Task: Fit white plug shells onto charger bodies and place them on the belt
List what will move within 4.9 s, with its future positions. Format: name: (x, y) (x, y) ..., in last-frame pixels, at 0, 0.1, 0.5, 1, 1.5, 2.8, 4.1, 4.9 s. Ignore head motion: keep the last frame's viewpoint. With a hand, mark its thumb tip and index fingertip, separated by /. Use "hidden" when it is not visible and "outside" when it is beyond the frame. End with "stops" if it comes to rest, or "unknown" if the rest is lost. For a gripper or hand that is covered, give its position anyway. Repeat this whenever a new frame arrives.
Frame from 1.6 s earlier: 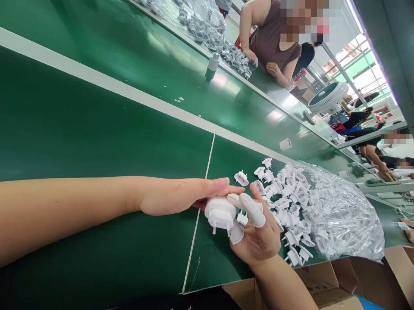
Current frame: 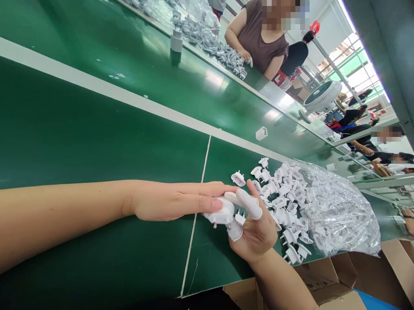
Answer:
white charger with two-pin plug: (220, 212) (231, 196) (262, 158) (214, 96) hidden hidden hidden hidden
white charger body: (261, 133) (261, 133) (261, 133) (261, 133) (247, 122) (207, 194) (213, 196) (224, 170)
white two-pin plug shell: (238, 179) (239, 179) (242, 180) (252, 177) (266, 178) (215, 192) (221, 197) (218, 153)
left hand: (221, 203)/(243, 191) (226, 209)/(244, 181) (237, 156)/(229, 147) (212, 103)/(208, 117) (244, 128)/(234, 119) (217, 202)/(218, 198) (219, 197)/(223, 191) (222, 165)/(217, 159)
right hand: (226, 213)/(243, 194) (227, 203)/(246, 178) (244, 183)/(245, 175) (242, 185)/(248, 175) (251, 188)/(254, 165) (224, 192)/(220, 188) (215, 199)/(228, 169) (243, 221)/(241, 201)

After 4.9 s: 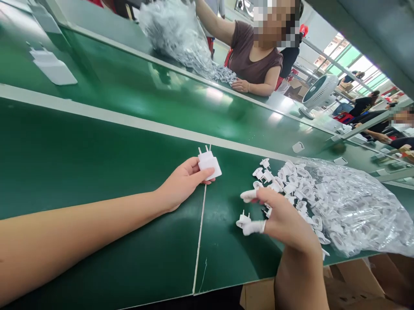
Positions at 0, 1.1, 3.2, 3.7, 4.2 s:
white charger body: (211, 169) (170, 101) hidden hidden hidden
white two-pin plug shell: (206, 157) (167, 91) hidden hidden hidden
white two-pin plug shell: (244, 221) (219, 195) (207, 199) (211, 199) (225, 186)
left hand: (218, 168)/(215, 164) (217, 193)/(223, 185) (211, 203)/(215, 194) unknown
right hand: (247, 220)/(242, 201) (225, 202)/(221, 196) (220, 198)/(220, 189) (220, 199)/(218, 189) (220, 191)/(226, 179)

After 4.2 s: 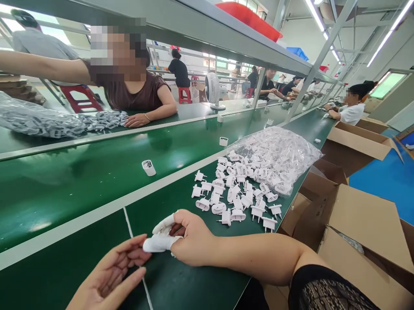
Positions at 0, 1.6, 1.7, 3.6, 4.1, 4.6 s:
white charger body: (149, 168) (104, 293) (100, 296) outside (133, 290) (134, 275)
white two-pin plug shell: (157, 242) (157, 239) (152, 250) (148, 266) (142, 282) (150, 263)
right hand: (140, 264)/(148, 238) (158, 246)/(150, 231) (159, 253)/(145, 249) (137, 289)/(129, 267) (152, 284)/(162, 275) (134, 292)/(144, 260)

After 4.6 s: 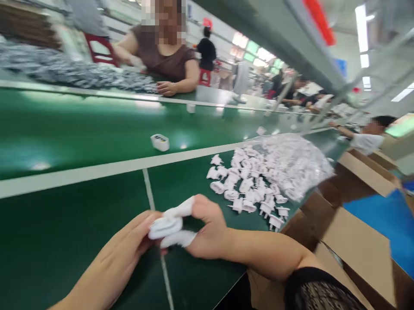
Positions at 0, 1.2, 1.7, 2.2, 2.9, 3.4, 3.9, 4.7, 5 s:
white charger body: (164, 230) hidden hidden hidden outside outside hidden hidden hidden
white two-pin plug shell: (166, 226) hidden hidden hidden outside hidden hidden hidden hidden
white charger body: (160, 142) (160, 142) (161, 175) (163, 211) (140, 228) (138, 230) (140, 229) (143, 185) (81, 146)
white two-pin plug shell: (213, 174) (204, 172) (201, 182) (196, 194) (151, 220) (137, 227) (138, 227) (140, 177) (72, 137)
right hand: (157, 246)/(168, 221) (208, 185)/(212, 177) (199, 190)/(193, 189) (199, 198)/(190, 189) (172, 214)/(159, 209) (169, 212)/(159, 212) (169, 213)/(160, 216) (211, 176)/(210, 166) (222, 179)/(212, 171)

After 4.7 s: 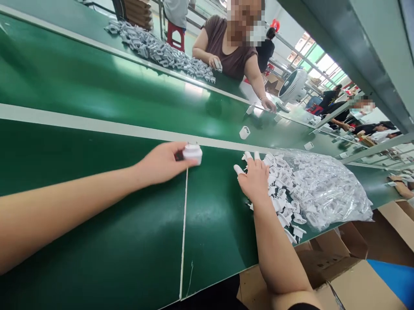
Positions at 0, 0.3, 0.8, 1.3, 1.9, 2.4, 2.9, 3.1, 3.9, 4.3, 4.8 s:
white charger body: (193, 156) (158, 112) (112, 105) (112, 105) (112, 105) (112, 105) (112, 105) (112, 105) hidden hidden hidden
white two-pin plug shell: (192, 149) (155, 103) (104, 94) (104, 94) (104, 94) (104, 94) hidden hidden hidden hidden hidden
white charger body: (245, 133) (245, 133) (245, 133) (222, 166) (189, 194) (185, 196) (185, 197) (185, 198) (202, 131) (206, 119) (206, 119)
white two-pin plug shell: hidden (250, 163) (261, 167) (260, 169) (191, 191) (190, 193) (188, 194) (190, 196) (205, 126) (204, 112) (204, 112)
white two-pin plug shell: hidden hidden (236, 183) (236, 183) hidden hidden hidden hidden (229, 182) (218, 188) (208, 192)
left hand: (199, 160)/(196, 154) (172, 115)/(157, 109) (239, 137)/(228, 123) (217, 171)/(220, 160) (207, 199)/(206, 196) (206, 199)/(206, 196) (205, 199)/(205, 197) (206, 198)/(206, 198) (191, 132)/(181, 126) (188, 118)/(164, 94) (257, 141)/(255, 137)
right hand: (239, 170)/(241, 160) (247, 177)/(240, 166) (240, 164)/(245, 160) (239, 169)/(239, 162) (208, 190)/(202, 189) (210, 188)/(204, 191) (210, 189)/(205, 187) (212, 188)/(209, 190) (236, 191)/(228, 180) (224, 198)/(219, 185) (208, 203)/(212, 188)

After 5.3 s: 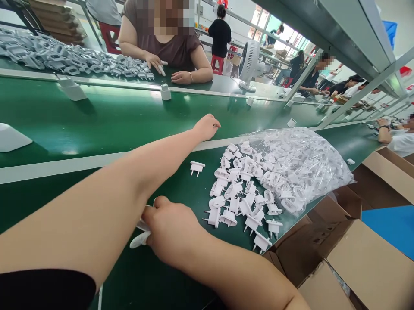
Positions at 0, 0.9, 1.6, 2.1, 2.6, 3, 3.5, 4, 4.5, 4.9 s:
white charger body: (215, 126) (123, 221) (101, 232) (84, 239) (55, 250) outside (48, 132) outside stops
white two-pin plug shell: (143, 226) outside (6, 263) (1, 265) outside (43, 258) (65, 124) hidden hidden hidden
white two-pin plug shell: (197, 167) (197, 167) (197, 167) (197, 167) (197, 167) (197, 167) (195, 167) (172, 194) (149, 206) (149, 206)
left hand: (220, 128)/(221, 127) (135, 233)/(144, 210) (134, 232)/(141, 220) (134, 232)/(138, 223) (135, 230)/(138, 224) (132, 233)/(146, 211) (101, 130)/(89, 126) (119, 173)/(82, 147) (141, 208)/(144, 174) (152, 234)/(168, 190)
right hand: (151, 235)/(145, 225) (119, 213)/(128, 195) (117, 222)/(102, 220) (121, 221)/(110, 224) (135, 216)/(127, 223) (128, 220)/(126, 205) (172, 190)/(186, 171) (180, 198)/(165, 179) (200, 242)/(221, 207) (236, 225)/(247, 217)

